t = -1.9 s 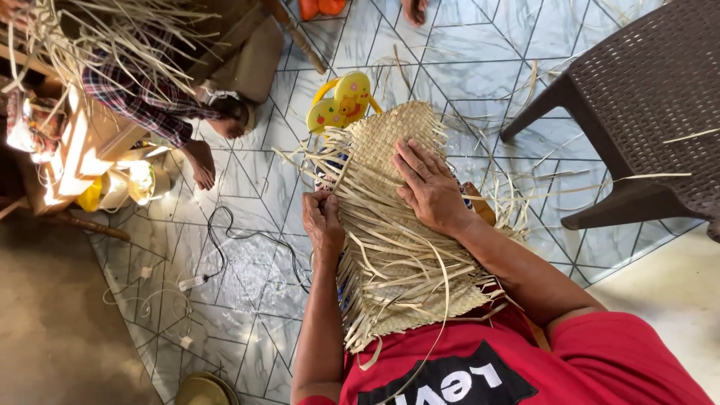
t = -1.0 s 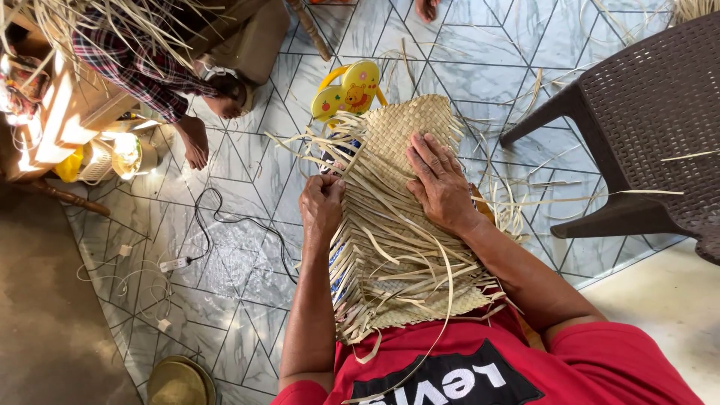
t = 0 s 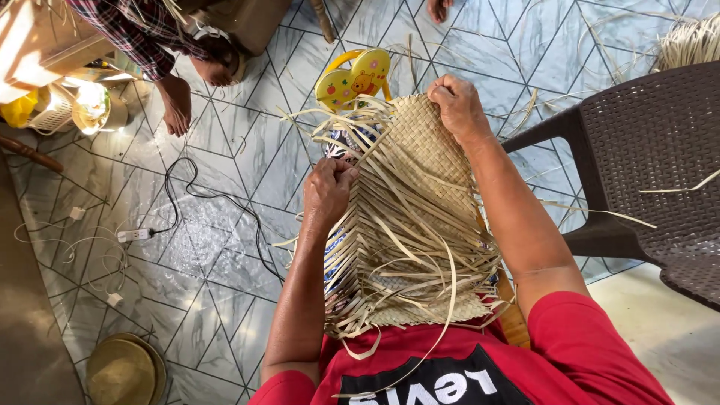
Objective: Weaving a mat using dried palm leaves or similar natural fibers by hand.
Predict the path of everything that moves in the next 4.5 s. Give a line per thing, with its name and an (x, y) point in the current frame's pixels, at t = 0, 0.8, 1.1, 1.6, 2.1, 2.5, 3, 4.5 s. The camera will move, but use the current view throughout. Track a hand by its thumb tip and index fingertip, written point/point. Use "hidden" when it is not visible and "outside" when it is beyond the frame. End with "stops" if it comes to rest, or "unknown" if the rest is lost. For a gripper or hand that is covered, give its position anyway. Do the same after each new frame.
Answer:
left hand: (352, 173)/(349, 176) (351, 180)/(348, 176) (352, 181)/(352, 179) (364, 182)/(361, 177) (359, 179)/(360, 177) (360, 182)/(362, 177) (359, 182)/(360, 178) (358, 177)/(359, 175)
right hand: (433, 92)/(428, 97) (416, 98)/(424, 106) (397, 114)/(389, 111) (361, 181)/(362, 172) (361, 172)/(362, 170) (363, 167)/(366, 169) (369, 178)/(380, 179) (355, 155)/(361, 154)

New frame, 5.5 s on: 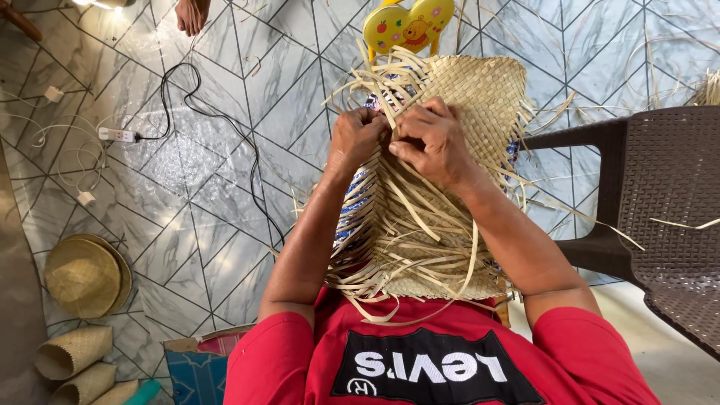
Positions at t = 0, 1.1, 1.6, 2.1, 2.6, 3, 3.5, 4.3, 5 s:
left hand: (383, 123)/(385, 127) (391, 118)/(386, 117) (387, 115)/(385, 118) (387, 116)/(385, 118) (390, 109)/(390, 115) (391, 105)/(387, 119) (396, 102)/(389, 115) (405, 112)/(393, 115) (397, 108)/(386, 119)
right hand: (388, 143)/(401, 142) (375, 85)/(379, 101) (398, 94)/(409, 93) (380, 102)/(388, 93) (405, 121)/(412, 103) (406, 131)/(408, 119) (421, 116)/(429, 106) (375, 75)/(376, 85) (386, 82)/(394, 84)

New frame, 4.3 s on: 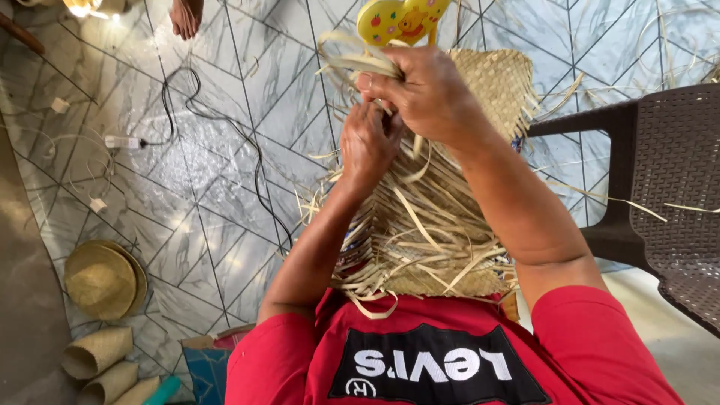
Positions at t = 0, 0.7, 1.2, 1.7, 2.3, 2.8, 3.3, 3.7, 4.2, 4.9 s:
left hand: (398, 115)/(386, 118) (390, 112)/(381, 123) (388, 106)/(380, 124) (393, 107)/(392, 117) (395, 115)/(388, 111) (387, 109)/(382, 110) (390, 104)/(385, 111) (388, 101)/(390, 99) (390, 103)/(394, 103) (399, 104)/(390, 110)
right hand: (362, 81)/(365, 91) (376, 86)/(385, 88) (398, 123)/(421, 121) (418, 110)/(421, 112) (386, 90)/(398, 103) (385, 81)/(396, 80) (375, 82)/(373, 76) (413, 113)/(415, 111) (428, 110)/(457, 116) (391, 88)/(402, 92)

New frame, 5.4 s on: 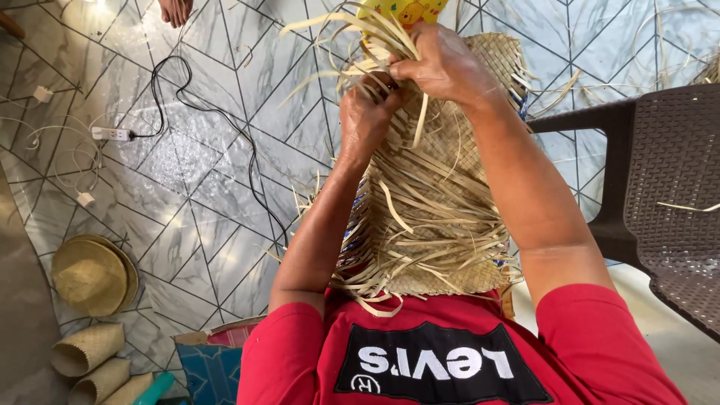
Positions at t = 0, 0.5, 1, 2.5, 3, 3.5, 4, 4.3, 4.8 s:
partly woven palm-leaf mat: (431, 169) (431, 169) (431, 170) (434, 181) (432, 178) (434, 180) (416, 188) (412, 195) (430, 202)
left hand: (403, 98)/(394, 88) (399, 98)/(390, 92) (399, 86)/(394, 88) outside (301, 58)/(309, 95) (396, 127)/(369, 130) (341, 311)/(353, 269) (349, 277)/(362, 257) (381, 297)/(368, 277)
right hand: (395, 72)/(406, 56) (403, 74)/(407, 62) (414, 76)/(422, 68) (370, 162)/(409, 110) (383, 166)/(412, 110) (541, 183)/(538, 164) (506, 287)/(505, 247) (483, 257)/(476, 239) (518, 266)/(517, 268)

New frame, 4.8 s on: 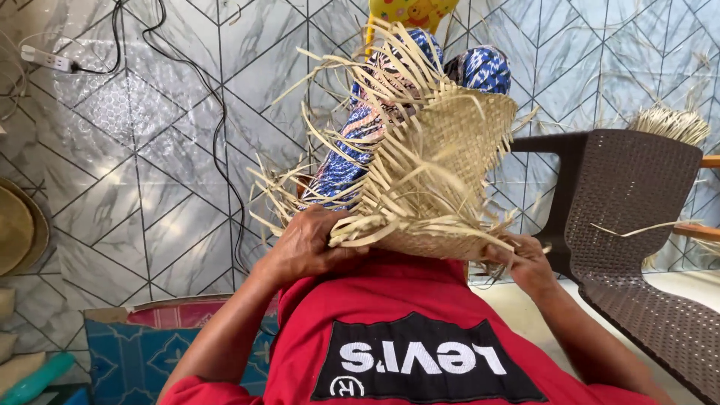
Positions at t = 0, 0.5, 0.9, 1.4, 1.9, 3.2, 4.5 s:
partly woven palm-leaf mat: (428, 169) (433, 174) (445, 175) (430, 172) (434, 166) (422, 174) (429, 168)
left hand: (367, 253)/(354, 232) (398, 251)/(416, 224) (368, 145)/(374, 143) (415, 96)/(409, 83) (421, 104)/(415, 93) (381, 114)/(388, 106) (399, 112)/(397, 107)
right hand: (488, 249)/(486, 251) (499, 267)/(474, 244) (541, 128)/(532, 123) (397, 139)/(399, 130) (459, 75)/(480, 79) (461, 65)/(473, 74) (442, 84)/(419, 70)

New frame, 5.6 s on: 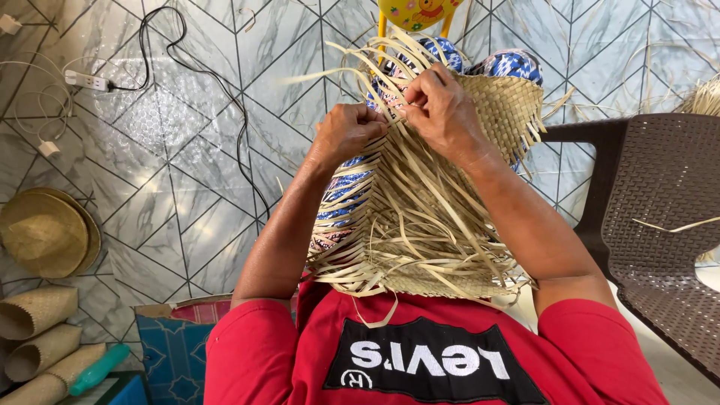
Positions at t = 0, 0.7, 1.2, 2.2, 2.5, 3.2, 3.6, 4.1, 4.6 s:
left hand: (381, 131)/(378, 130) (387, 126)/(384, 132) (387, 124)/(384, 128) (387, 123)/(389, 124) (394, 121)/(397, 125) (396, 121)/(391, 119) (398, 123)/(393, 121) (400, 114)/(389, 117) (405, 115)/(391, 120)
right hand: (408, 108)/(414, 99) (404, 109)/(395, 108) (395, 129)/(397, 130) (418, 120)/(418, 132) (404, 136)/(417, 143) (407, 98)/(414, 100) (403, 110)/(408, 114) (404, 102)/(410, 99) (396, 94)/(392, 84)

